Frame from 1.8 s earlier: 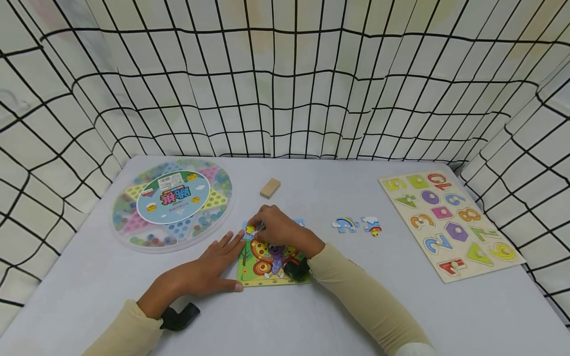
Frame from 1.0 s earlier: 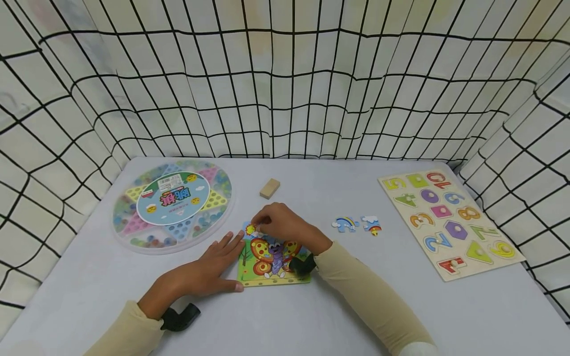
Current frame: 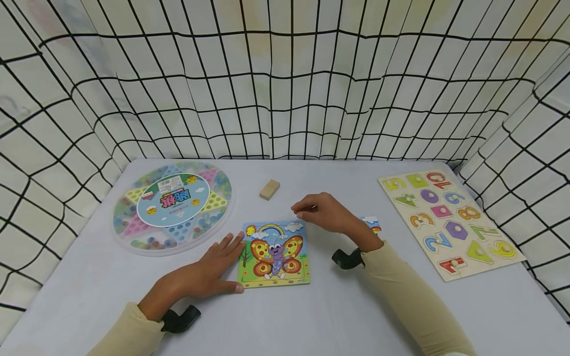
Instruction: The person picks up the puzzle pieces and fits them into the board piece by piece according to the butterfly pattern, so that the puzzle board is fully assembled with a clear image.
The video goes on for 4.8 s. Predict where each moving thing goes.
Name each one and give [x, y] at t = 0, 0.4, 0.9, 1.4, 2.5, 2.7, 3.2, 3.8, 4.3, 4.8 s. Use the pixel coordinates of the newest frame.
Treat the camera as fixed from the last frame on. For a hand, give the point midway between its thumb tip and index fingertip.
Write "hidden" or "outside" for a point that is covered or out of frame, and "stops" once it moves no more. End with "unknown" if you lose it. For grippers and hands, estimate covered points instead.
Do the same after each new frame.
rainbow puzzle piece: [345, 225] [345, 225] [345, 225] [345, 225] [343, 223] [343, 223] [345, 224] [339, 218] [325, 214] [310, 217]
right hand: [285, 212] [304, 211] [322, 207] [336, 214] [331, 219] [332, 221] [335, 217] [329, 211] [316, 207] [303, 211]

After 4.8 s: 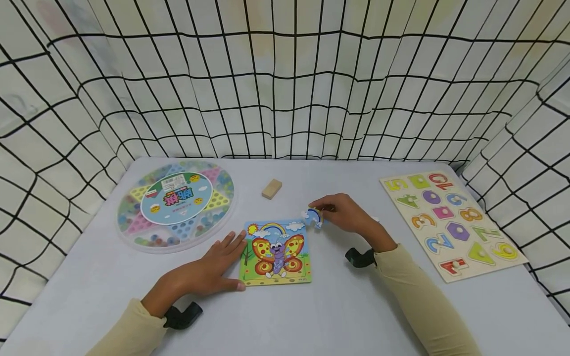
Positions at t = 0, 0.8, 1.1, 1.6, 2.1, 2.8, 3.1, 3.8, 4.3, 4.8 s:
rainbow puzzle piece: [312, 217] [290, 223] [283, 225] [273, 230] [269, 231] [269, 232] [269, 233] [270, 231] stops
right hand: [304, 210] [281, 215] [273, 218] [264, 222] [261, 227] [261, 228] [262, 228] [265, 224] [293, 212] [325, 207]

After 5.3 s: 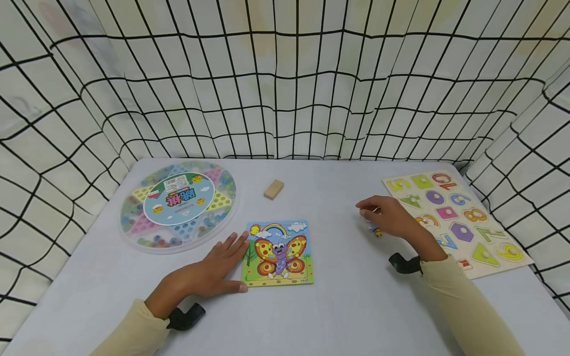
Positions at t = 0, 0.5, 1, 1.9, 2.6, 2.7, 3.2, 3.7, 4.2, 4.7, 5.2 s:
cloud and wing puzzle piece: [375, 228] [375, 228] [374, 226] [375, 227] [376, 228] [376, 226] [359, 225] [337, 227] [324, 229] [312, 234] [301, 229]
right hand: [347, 209] [357, 214] [362, 218] [359, 224] [365, 219] [364, 217] [349, 215] [326, 216] [312, 219] [302, 223] [290, 218]

